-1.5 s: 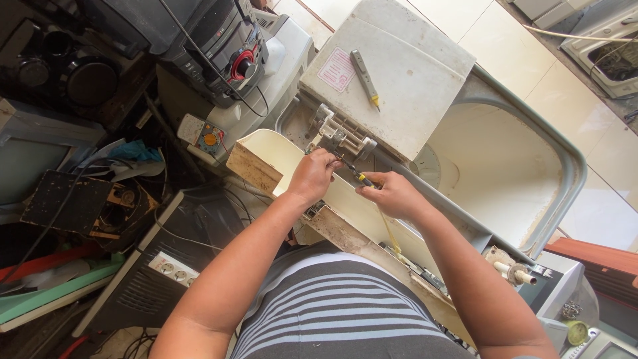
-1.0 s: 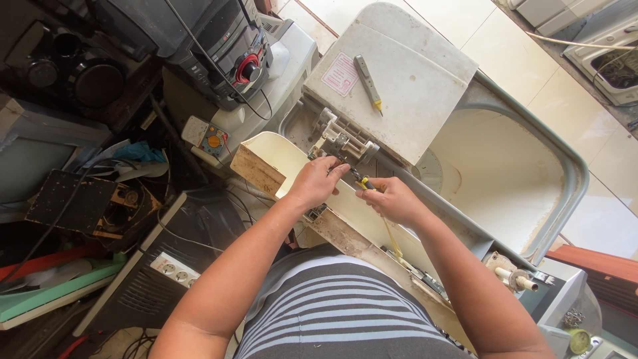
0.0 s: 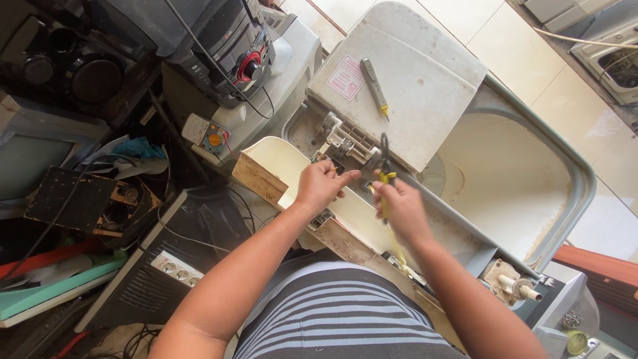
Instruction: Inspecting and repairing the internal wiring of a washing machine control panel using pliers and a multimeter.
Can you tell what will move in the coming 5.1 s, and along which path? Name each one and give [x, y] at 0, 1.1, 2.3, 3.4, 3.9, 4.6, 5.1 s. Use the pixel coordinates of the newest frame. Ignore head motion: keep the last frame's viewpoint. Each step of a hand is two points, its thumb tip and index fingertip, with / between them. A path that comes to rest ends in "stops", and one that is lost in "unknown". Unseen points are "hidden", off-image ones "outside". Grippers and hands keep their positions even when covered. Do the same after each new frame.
yellow-handled wire stripper pliers: [386, 177] [408, 109] stops
left hand: [358, 173]/[334, 182] [343, 169]/[346, 165] [340, 177]/[349, 177] [339, 174]/[345, 176] stops
right hand: [375, 185]/[374, 194] [351, 175]/[348, 170] [353, 179]/[354, 178] [351, 180]/[346, 182] [356, 182]/[352, 181] [352, 182]/[351, 182] [358, 181]/[355, 182]

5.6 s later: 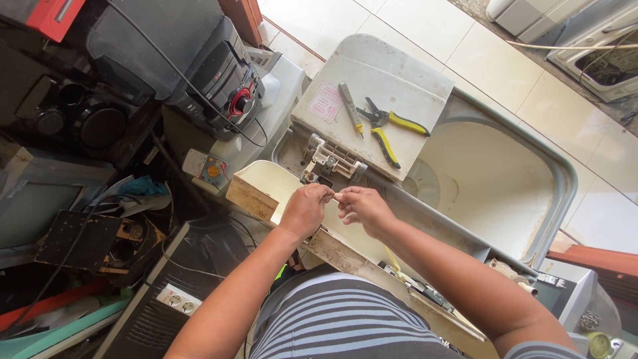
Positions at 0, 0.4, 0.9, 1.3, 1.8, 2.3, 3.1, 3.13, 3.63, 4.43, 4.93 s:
cream washing machine control panel: [349, 247] [349, 247] [349, 247] [349, 247] [363, 269] [391, 266] [396, 263] [396, 262] [402, 266] [412, 232] [405, 221]
thin internal wire bundle: [334, 196] [334, 194] [322, 184] [322, 184] [322, 184] [322, 184] [322, 184] [322, 184] [322, 184] hidden hidden
left hand: [329, 194]/[332, 196] [327, 193]/[332, 194] [326, 195]/[338, 184] [263, 198]/[240, 171] [241, 166]/[264, 161] [254, 137]/[275, 142] [250, 170]/[270, 154] [251, 170]/[270, 154] [267, 139]/[281, 148] [292, 121]/[298, 142] [207, 163]/[218, 166]
right hand: [338, 196]/[337, 199] [342, 195]/[339, 193] [365, 198]/[364, 197] [602, 307]/[618, 303] [557, 343]/[521, 321] outside/[544, 318] outside/[551, 329] outside/[551, 329] [592, 336]/[557, 319] [567, 291]/[546, 290] [594, 271]/[585, 265]

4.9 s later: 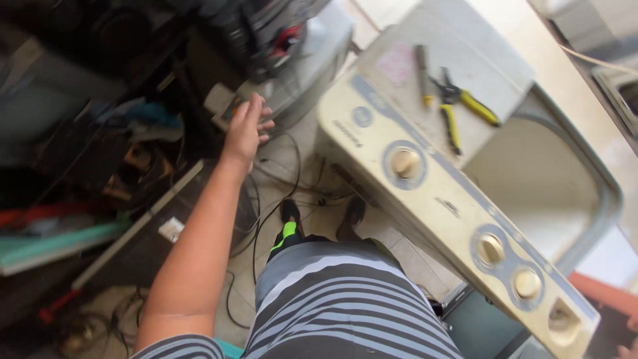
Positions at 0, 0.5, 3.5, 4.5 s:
analog multimeter with orange dial: [225, 104] [225, 104] [229, 113] [473, 75]
power plug with cord: hidden hidden [326, 218] [407, 242]
left hand: [258, 98]/[262, 104] [240, 273]/[232, 265] [222, 107]/[212, 114] [504, 42]/[458, 53]

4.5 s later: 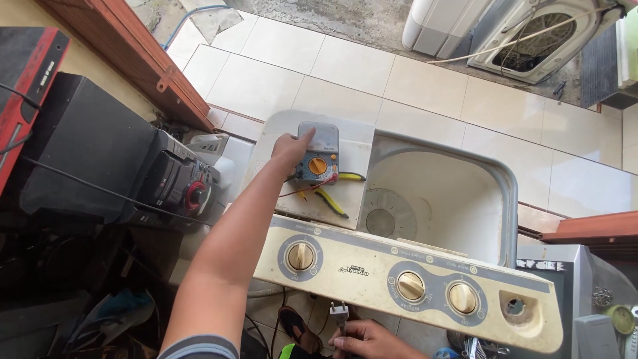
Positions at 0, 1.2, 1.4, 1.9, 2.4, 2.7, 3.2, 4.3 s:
analog multimeter with orange dial: [318, 153] [270, 166] [266, 171] stops
power plug with cord: [340, 314] [313, 309] [293, 303] [176, 294] [213, 215] [211, 209] [201, 209] [179, 275]
left hand: [314, 128]/[298, 145] [252, 151]/[239, 157] [239, 226]/[242, 232] [193, 293]/[202, 307] [227, 239]/[225, 224] [224, 231]/[219, 221] [211, 233]/[207, 224] [192, 277]/[181, 287]
right hand: [334, 342]/[332, 349] [311, 335]/[305, 342] [286, 331]/[278, 335] [233, 354]/[235, 340] [288, 266]/[287, 260] [284, 258]/[292, 252] [303, 262]/[292, 264] [282, 258]/[293, 249]

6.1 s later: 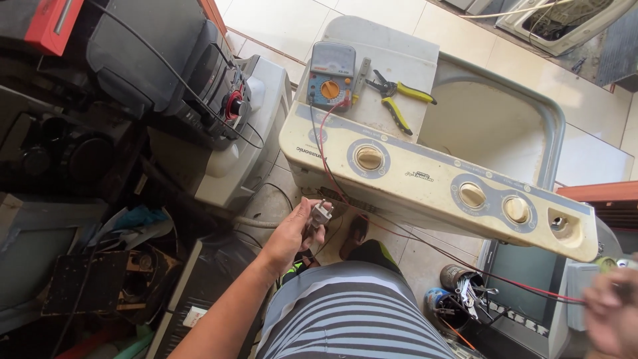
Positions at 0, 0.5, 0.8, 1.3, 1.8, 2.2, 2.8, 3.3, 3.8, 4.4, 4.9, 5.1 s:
power plug with cord: [321, 213] [329, 216] [339, 213] [370, 208] [379, 203] [367, 205] [342, 217] [333, 220] [337, 232] [324, 237] stops
red and black multimeter probes with leads: hidden [363, 223] [375, 222] [399, 224] [401, 217] [390, 215] [369, 223] [358, 225] [366, 238] [356, 244] stops
left hand: [309, 200]/[325, 214] [328, 220]/[337, 207] [346, 214]/[346, 207] [379, 212]/[374, 208] [400, 212]/[391, 208] [388, 212]/[379, 210] [366, 222]/[357, 224] [352, 226]/[343, 225] [363, 234]/[350, 234] [350, 235]/[339, 238] stops

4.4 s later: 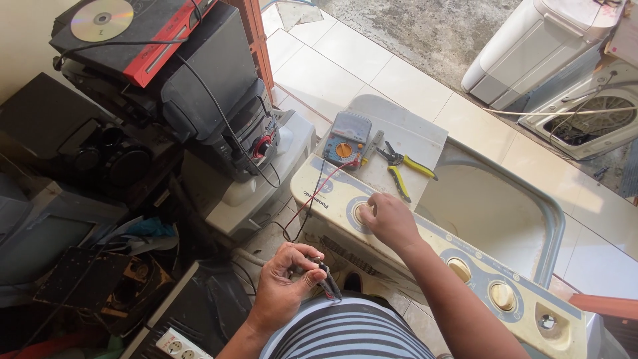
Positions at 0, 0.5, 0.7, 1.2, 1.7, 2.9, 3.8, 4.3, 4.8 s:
power plug with cord: [302, 268] [305, 267] [303, 268] [307, 271] [319, 267] hidden hidden hidden hidden
red and black multimeter probes with leads: [328, 281] [330, 281] [329, 280] [332, 280] [338, 285] [273, 310] [308, 268] [315, 302] [309, 301]
left hand: [325, 272]/[315, 273] [326, 272]/[317, 271] [324, 272]/[316, 272] [329, 274]/[322, 274] [335, 269]/[327, 269] [262, 293]/[259, 298] [320, 252]/[314, 258] [330, 285]/[321, 288] [306, 282]/[301, 282]
right hand: [361, 207]/[369, 210] [387, 210]/[362, 220] [368, 220]/[363, 220] [342, 247]/[336, 231] [339, 273]/[319, 294] [342, 148]/[343, 152] [338, 168]/[342, 177] [344, 272]/[322, 280] [379, 322]/[381, 321]

